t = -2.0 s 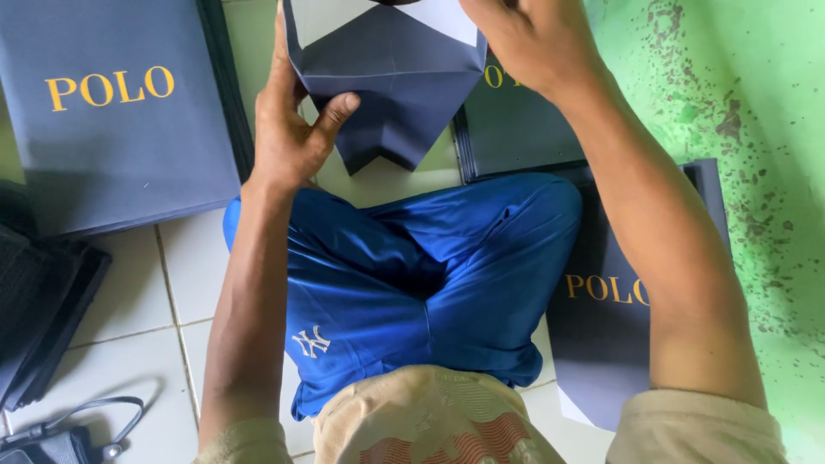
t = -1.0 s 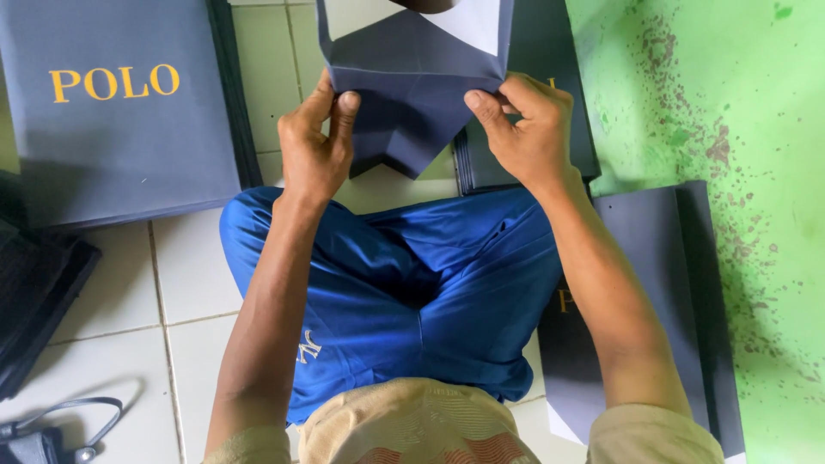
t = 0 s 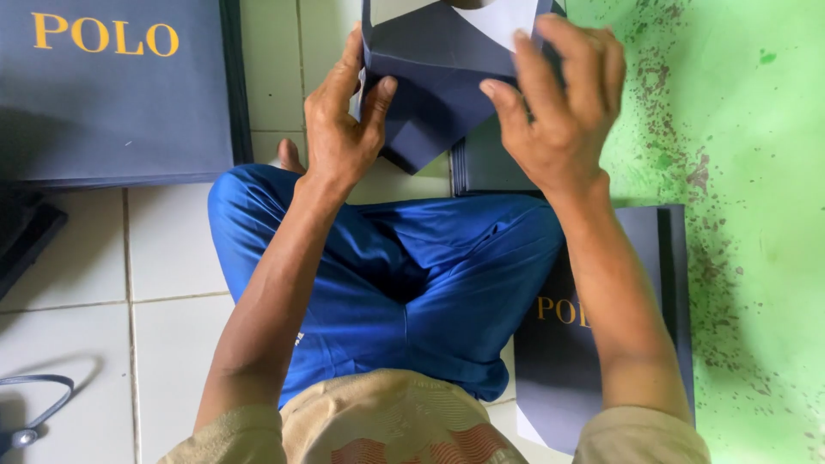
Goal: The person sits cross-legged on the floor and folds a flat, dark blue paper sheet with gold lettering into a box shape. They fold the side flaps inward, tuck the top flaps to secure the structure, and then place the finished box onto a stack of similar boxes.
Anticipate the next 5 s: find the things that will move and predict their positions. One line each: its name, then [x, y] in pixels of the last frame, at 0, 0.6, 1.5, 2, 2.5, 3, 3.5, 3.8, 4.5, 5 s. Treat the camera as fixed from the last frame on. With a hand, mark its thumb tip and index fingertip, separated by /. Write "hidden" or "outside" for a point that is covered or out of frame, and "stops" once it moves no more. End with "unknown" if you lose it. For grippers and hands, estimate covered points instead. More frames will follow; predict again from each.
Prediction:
dark blue POLO paper bag: [441, 80] [427, 80] [435, 89] [436, 107] [440, 98] [450, 109] [457, 117] [458, 110] [472, 114] [473, 104]
left hand: [389, 84]/[355, 29] [433, 79]/[372, 66] [421, 29]/[395, 46] [440, 8]/outside outside [441, 23]/outside [452, 64]/outside [473, 80]/outside [462, 103]/outside [507, 136]/[514, 26]
right hand: [488, 87]/[517, 40] [446, 52]/[458, 69] unknown

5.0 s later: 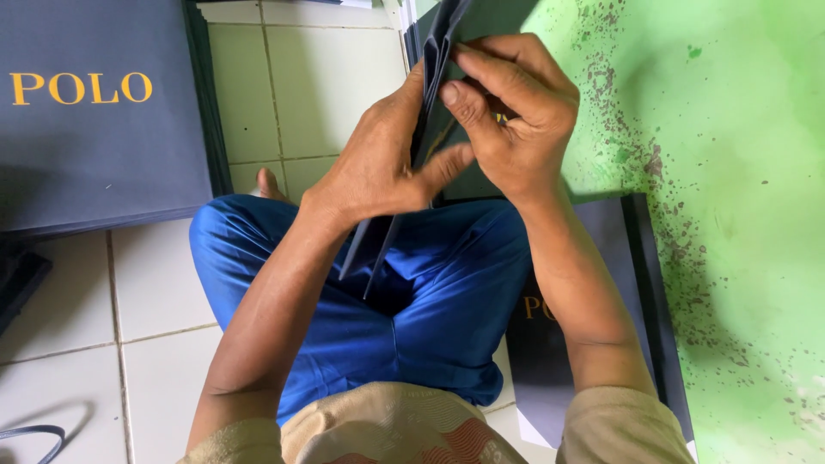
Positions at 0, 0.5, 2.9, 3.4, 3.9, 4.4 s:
dark blue POLO paper bag: [423, 116] [457, 112] [381, 97] [383, 103] [366, 91] [373, 60]
left hand: [459, 141]/[450, 46] [446, 85]/[458, 90] outside/[165, 4] [263, 39]/[270, 11] outside/[178, 28] [267, 59]/[260, 82]
right hand: [448, 84]/[456, 51] [461, 62]/[489, 51] [513, 33]/[514, 21] [483, 68]/[497, 75] [440, 134]/[444, 109] [434, 156]/[453, 139]

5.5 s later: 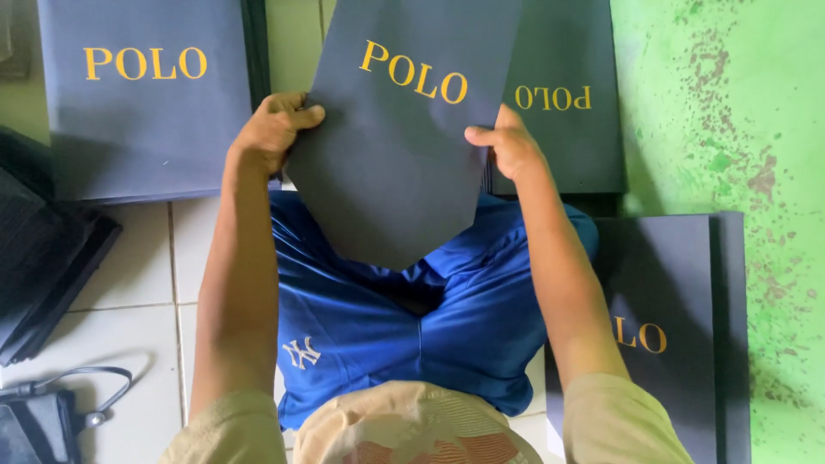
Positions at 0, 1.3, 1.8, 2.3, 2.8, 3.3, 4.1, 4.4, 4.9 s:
dark blue POLO paper bag: [402, 116] [373, 97] [374, 98] [376, 94] [376, 94] [373, 90] [374, 78] [378, 85] [384, 97]
left hand: [333, 113]/[334, 109] [356, 167]/[354, 135] [362, 165]/[346, 130] [368, 171]/[333, 123] [373, 197]/[336, 138] [357, 195]/[335, 140] [359, 190]/[333, 131] [363, 188]/[333, 134] [339, 171]/[338, 143]
right hand: [461, 135]/[470, 106] [361, 170]/[359, 140] [394, 151]/[418, 119] [427, 203]/[431, 151] [406, 189]/[434, 135] [412, 183]/[428, 142] [396, 188]/[416, 135] [410, 191]/[422, 129] [446, 170]/[440, 147]

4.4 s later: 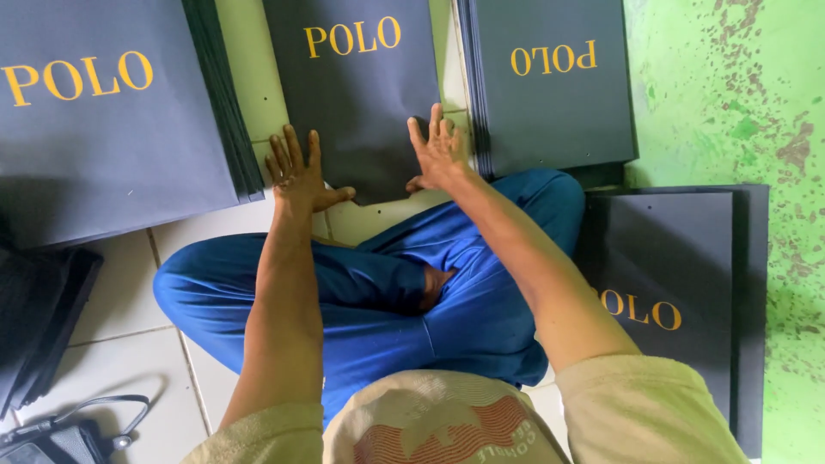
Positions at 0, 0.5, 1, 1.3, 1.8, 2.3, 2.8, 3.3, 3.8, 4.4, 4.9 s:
dark blue POLO paper bag: [358, 71] [367, 82] [369, 81] [374, 87] [377, 102] [374, 103] [378, 108] [383, 114] [383, 124] stops
left hand: [355, 195]/[313, 134] [326, 176]/[321, 143] [335, 189]/[318, 147] [334, 182]/[325, 148] [323, 202]/[334, 158] [306, 183]/[318, 160] [322, 163]/[308, 141] [319, 158]/[310, 160] [325, 171]/[315, 166] [322, 170]/[321, 169] [362, 171]/[318, 167]
right hand: [408, 191]/[414, 118] [446, 158]/[436, 132] [449, 162]/[442, 135] [452, 159]/[443, 141] [458, 179]/[445, 142] [463, 171]/[443, 139] [456, 140]/[459, 137] [458, 142]/[475, 141] [462, 138]/[464, 124] [455, 144]/[463, 155] [403, 163]/[438, 159]

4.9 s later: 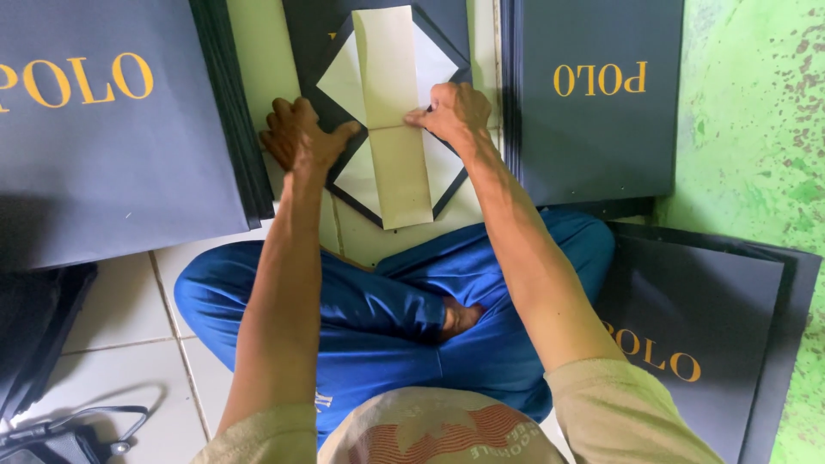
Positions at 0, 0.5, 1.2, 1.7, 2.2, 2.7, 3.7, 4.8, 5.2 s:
left hand: [358, 126]/[310, 118] [388, 124]/[312, 115] [327, 137]/[303, 117] [300, 134]/[305, 98] [312, 102]/[328, 98] [316, 100]/[324, 85] [359, 135]/[349, 94] [362, 130]/[348, 89] [351, 126]/[323, 86]
right hand: [404, 120]/[441, 117] [368, 131]/[418, 118] [440, 120]/[457, 112] [477, 102]/[469, 101] [448, 93]/[442, 76] [455, 97]/[457, 79] [446, 131]/[424, 101] [398, 122]/[423, 84] [422, 118]/[450, 81]

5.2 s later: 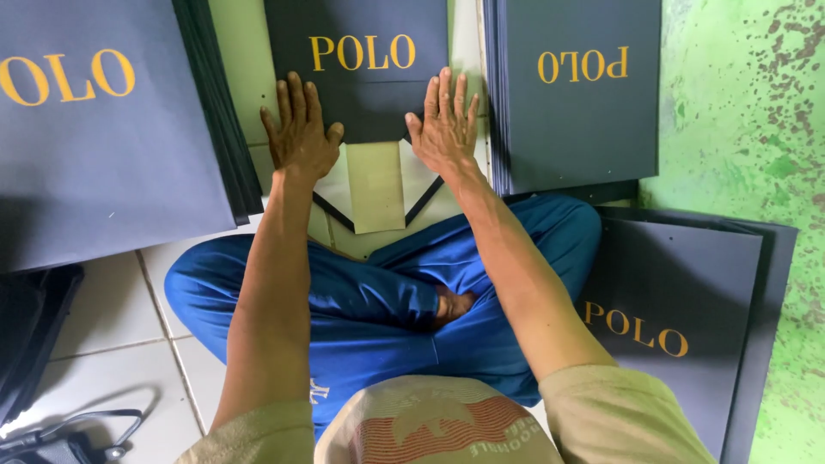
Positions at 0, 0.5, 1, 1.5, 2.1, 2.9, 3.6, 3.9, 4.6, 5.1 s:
dark blue POLO paper bag: [363, 80] [364, 82] [351, 79] [358, 81] [355, 74] [367, 67] [364, 54] [365, 55] [371, 57] [374, 55]
left hand: [338, 123]/[307, 83] [339, 122]/[309, 80] [336, 176]/[338, 125] [324, 203]/[338, 121] [309, 174]/[319, 154] [318, 181]/[321, 146] [318, 153]/[315, 147] [314, 158]/[310, 129] [313, 166]/[338, 106] [358, 159]/[341, 98]
right hand: [409, 113]/[436, 75] [381, 169]/[400, 120] [380, 140]/[383, 102] [445, 172]/[418, 132] [428, 147]/[425, 112] [452, 120]/[462, 111] [447, 145]/[440, 143] [439, 135]/[437, 143] [439, 137]/[443, 141] [438, 134]/[457, 146]

